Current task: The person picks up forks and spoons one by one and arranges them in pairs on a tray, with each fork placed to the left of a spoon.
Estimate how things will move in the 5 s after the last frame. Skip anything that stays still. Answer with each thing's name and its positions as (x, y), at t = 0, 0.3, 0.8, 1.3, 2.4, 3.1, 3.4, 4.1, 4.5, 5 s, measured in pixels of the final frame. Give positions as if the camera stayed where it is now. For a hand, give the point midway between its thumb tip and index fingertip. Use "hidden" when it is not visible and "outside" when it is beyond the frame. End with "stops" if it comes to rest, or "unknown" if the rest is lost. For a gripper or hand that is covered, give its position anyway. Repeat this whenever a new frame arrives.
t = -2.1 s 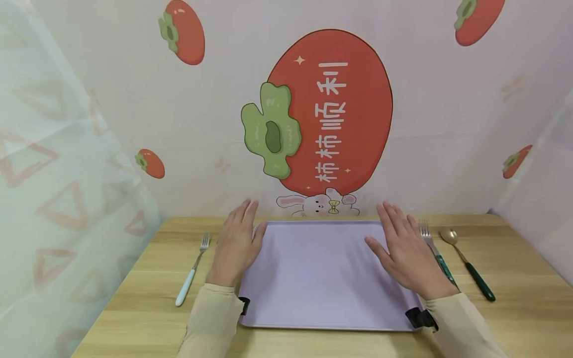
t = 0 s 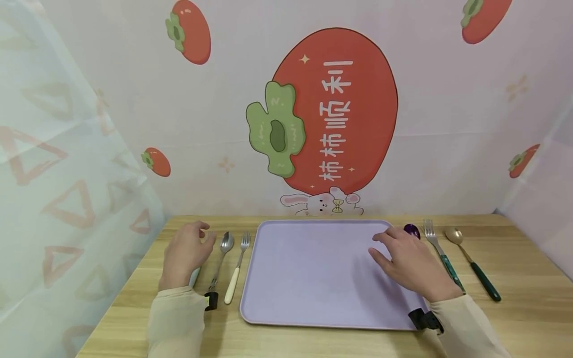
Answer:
fork with light blue handle: (195, 274) (195, 274) (195, 274) (195, 274) (198, 268) (197, 268) (196, 268) (199, 265) stops
left hand: (207, 232) (203, 236) (201, 243) (192, 252) (197, 259) (195, 268) (194, 268) (192, 266) (193, 265) (197, 259)

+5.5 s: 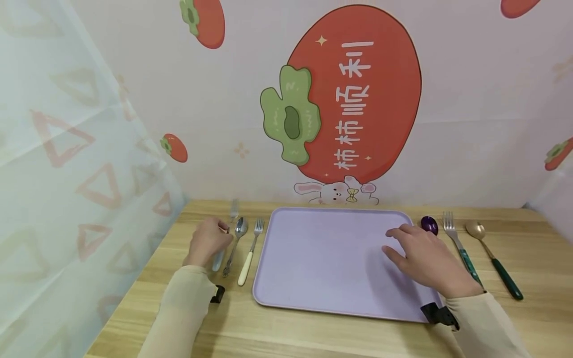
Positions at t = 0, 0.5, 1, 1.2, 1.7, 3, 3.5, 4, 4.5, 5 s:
fork with light blue handle: (226, 237) (239, 230) (259, 229) (268, 232) (279, 241) (282, 250) stops
left hand: (222, 237) (237, 229) (257, 229) (265, 231) (274, 244) (277, 250) (275, 248) (261, 242) (245, 239) (231, 242)

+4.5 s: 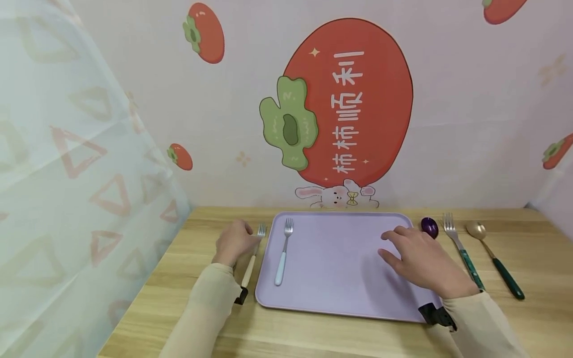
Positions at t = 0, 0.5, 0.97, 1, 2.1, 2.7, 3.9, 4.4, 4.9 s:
left hand: (248, 242) (234, 245) (226, 254) (226, 254) (228, 254) (229, 255) (228, 256) (229, 257) (233, 250)

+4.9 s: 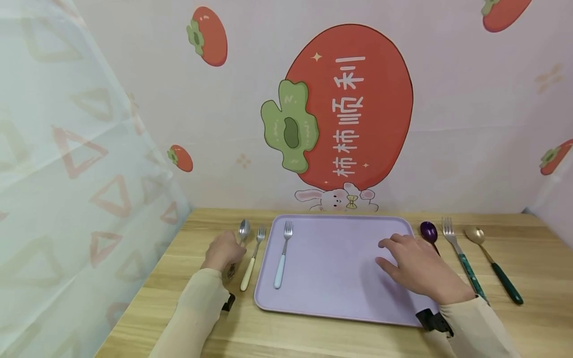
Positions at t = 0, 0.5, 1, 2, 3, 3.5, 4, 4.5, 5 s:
ornate silver spoon: (238, 249) (243, 246) (254, 244) (276, 246) (299, 253) (302, 254) stops
left hand: (233, 252) (239, 248) (251, 250) (275, 248) (295, 257) (299, 258) stops

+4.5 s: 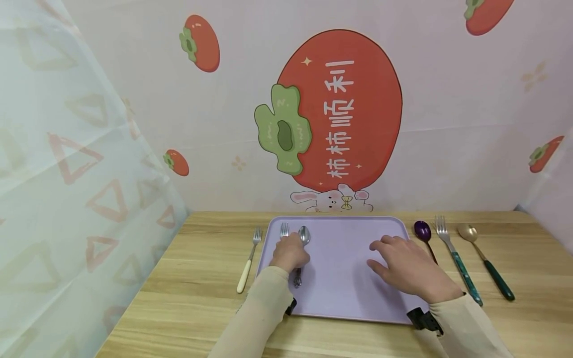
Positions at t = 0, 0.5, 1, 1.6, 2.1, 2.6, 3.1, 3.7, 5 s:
ornate silver spoon: (301, 257) (301, 257) (277, 253) stops
fork with cream handle: (249, 261) (249, 261) (249, 261) (249, 261) (249, 261) (235, 256) (234, 253) (266, 242) (320, 256)
left hand: (296, 256) (297, 258) (280, 251) (247, 254) (242, 257) (242, 259) (242, 257) (273, 246) (321, 255)
right hand: (366, 260) (366, 260) (366, 258) (367, 256) (376, 257) (385, 259) (389, 261) (391, 264) (396, 269)

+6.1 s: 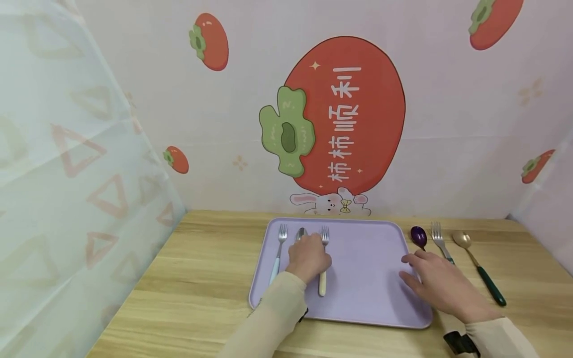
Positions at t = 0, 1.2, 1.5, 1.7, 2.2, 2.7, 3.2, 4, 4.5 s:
long purple spoon: (420, 239) (420, 239) (420, 239) (430, 266) (431, 265) (431, 267) (430, 262) (406, 255) (380, 255)
left hand: (319, 258) (273, 253) (270, 254) (272, 253) (275, 255) stops
right hand: (398, 271) (429, 267) (431, 268) (432, 265) (434, 265) (433, 265) (431, 264) (404, 255) (375, 256)

